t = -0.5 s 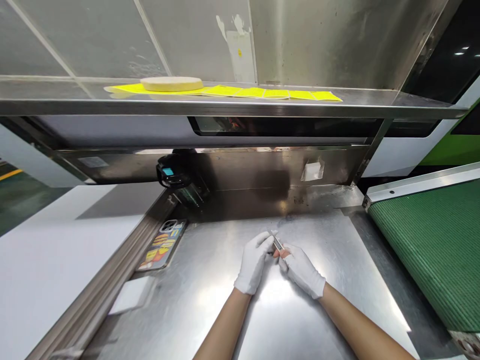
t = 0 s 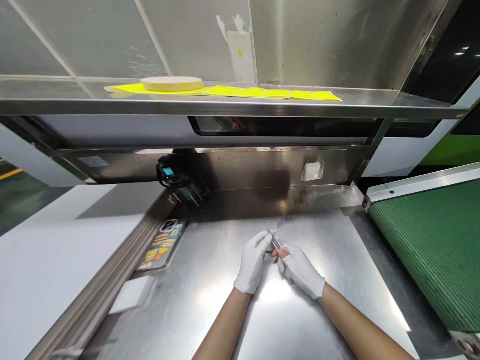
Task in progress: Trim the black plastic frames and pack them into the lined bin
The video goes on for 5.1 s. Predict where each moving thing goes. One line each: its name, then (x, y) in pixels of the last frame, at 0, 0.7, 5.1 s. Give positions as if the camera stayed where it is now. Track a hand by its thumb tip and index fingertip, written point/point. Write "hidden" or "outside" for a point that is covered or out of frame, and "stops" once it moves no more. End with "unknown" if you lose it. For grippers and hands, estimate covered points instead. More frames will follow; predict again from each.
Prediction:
silver utility knife: (276, 243) (272, 246) (319, 273)
left hand: (274, 234)/(277, 234) (266, 230)/(269, 238) unknown

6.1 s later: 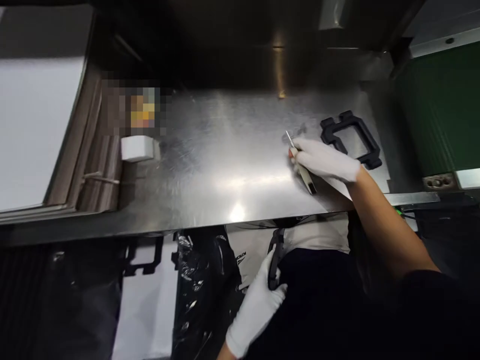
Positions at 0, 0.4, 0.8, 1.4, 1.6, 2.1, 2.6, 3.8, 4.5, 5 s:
silver utility knife: (301, 167) (279, 270) (279, 265) (280, 261) (279, 264) (282, 246) (279, 258) (281, 269) (282, 267) hidden
black plastic frame: (275, 258) (273, 252) (271, 250) (272, 249) (271, 249) (247, 262) (240, 265) (252, 265) (254, 269) (200, 258)
left hand: (285, 287)/(275, 247) (281, 274)/(283, 252) (282, 269)/(283, 261) (283, 264)/(283, 264) (281, 266)/(282, 260) (228, 261)/(224, 274) (247, 256)/(251, 271) (281, 271)/(266, 280) (283, 269)/(270, 285) (188, 267)/(211, 307)
right hand: (296, 155)/(290, 162) (281, 271)/(286, 281) (279, 265)/(279, 267) (281, 261)/(282, 266) (280, 267)/(281, 268) (282, 244)/(279, 245) (266, 268)/(265, 253) (283, 271)/(289, 272) (284, 268)/(290, 272) (322, 218)/(321, 230)

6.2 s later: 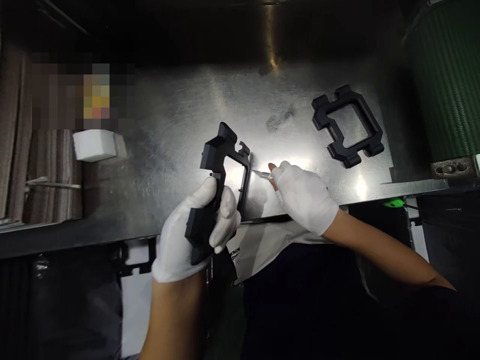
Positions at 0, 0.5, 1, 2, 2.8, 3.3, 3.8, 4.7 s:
silver utility knife: (265, 176) (282, 156) stops
black plastic frame: (220, 192) (195, 205) (137, 316) (219, 279) (214, 288) (216, 291) (211, 279) (213, 279)
white sponge block: (95, 145) (95, 145) (95, 145) (221, 270) (218, 253) (214, 272) (219, 205) (202, 293)
left hand: (211, 177)/(225, 216) (133, 218)/(161, 251) outside/(183, 324) (224, 330)/(221, 314) (215, 339)/(223, 310) (214, 336)/(227, 289) (212, 332)/(223, 277) (220, 315)/(223, 280)
right hand: (278, 176)/(277, 176) (244, 176)/(222, 175) (173, 187)/(174, 191) (220, 281)/(200, 269) (216, 281)/(195, 272) (214, 286)/(196, 278) (208, 231)/(190, 220) (201, 313)/(179, 308)

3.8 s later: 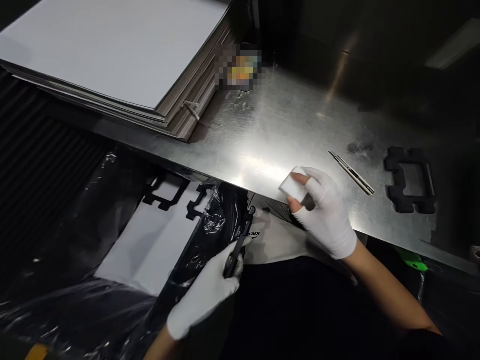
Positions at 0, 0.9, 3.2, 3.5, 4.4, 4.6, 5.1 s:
silver utility knife: (353, 173) (353, 173) (353, 173) (353, 173) (340, 162) (348, 163) (284, 258)
black plastic frame: (240, 243) (242, 244) (158, 260) (161, 261) (170, 264) stops
black plastic frame: (410, 180) (410, 180) (410, 180) (407, 179) (264, 247) (271, 251) (283, 242)
white sponge block: (295, 185) (245, 248) (225, 112) stops
left hand: (233, 288)/(252, 246) (242, 277)/(252, 249) (159, 233)/(155, 230) (197, 228)/(205, 228) (264, 246)/(248, 282) (276, 246)/(276, 259) (291, 266)/(286, 269)
right hand: (288, 199)/(283, 184) (242, 264)/(231, 249) (240, 147)/(240, 127) (380, 193)/(392, 178) (342, 166)/(341, 159) (357, 172)/(352, 173) (286, 258)/(288, 269)

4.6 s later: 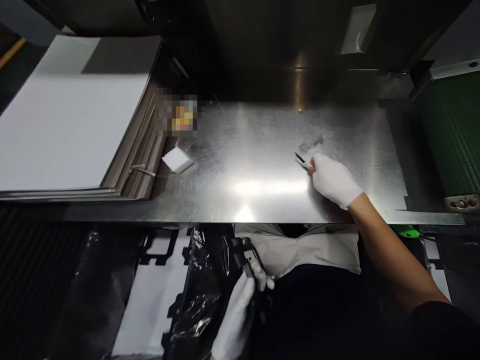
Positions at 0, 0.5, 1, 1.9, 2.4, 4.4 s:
silver utility knife: (305, 163) (277, 275) (278, 274) (296, 279) (292, 282) (369, 212)
black plastic frame: (251, 275) (270, 258) (273, 253) (268, 259) (268, 260) (224, 251)
left hand: (255, 269)/(263, 280) (283, 281)/(280, 285) (284, 278)/(281, 282) (285, 278)/(279, 281) (285, 278)/(277, 284) (209, 256)/(227, 287)
right hand: (315, 168)/(313, 170) (276, 274)/(284, 284) (279, 270)/(286, 280) (293, 274)/(304, 289) (292, 277)/(301, 286) (351, 217)/(351, 225)

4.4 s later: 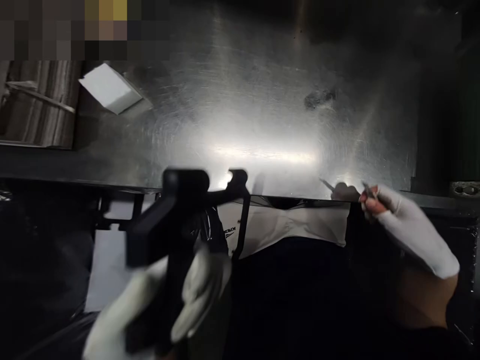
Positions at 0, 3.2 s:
silver utility knife: (369, 191) (272, 141)

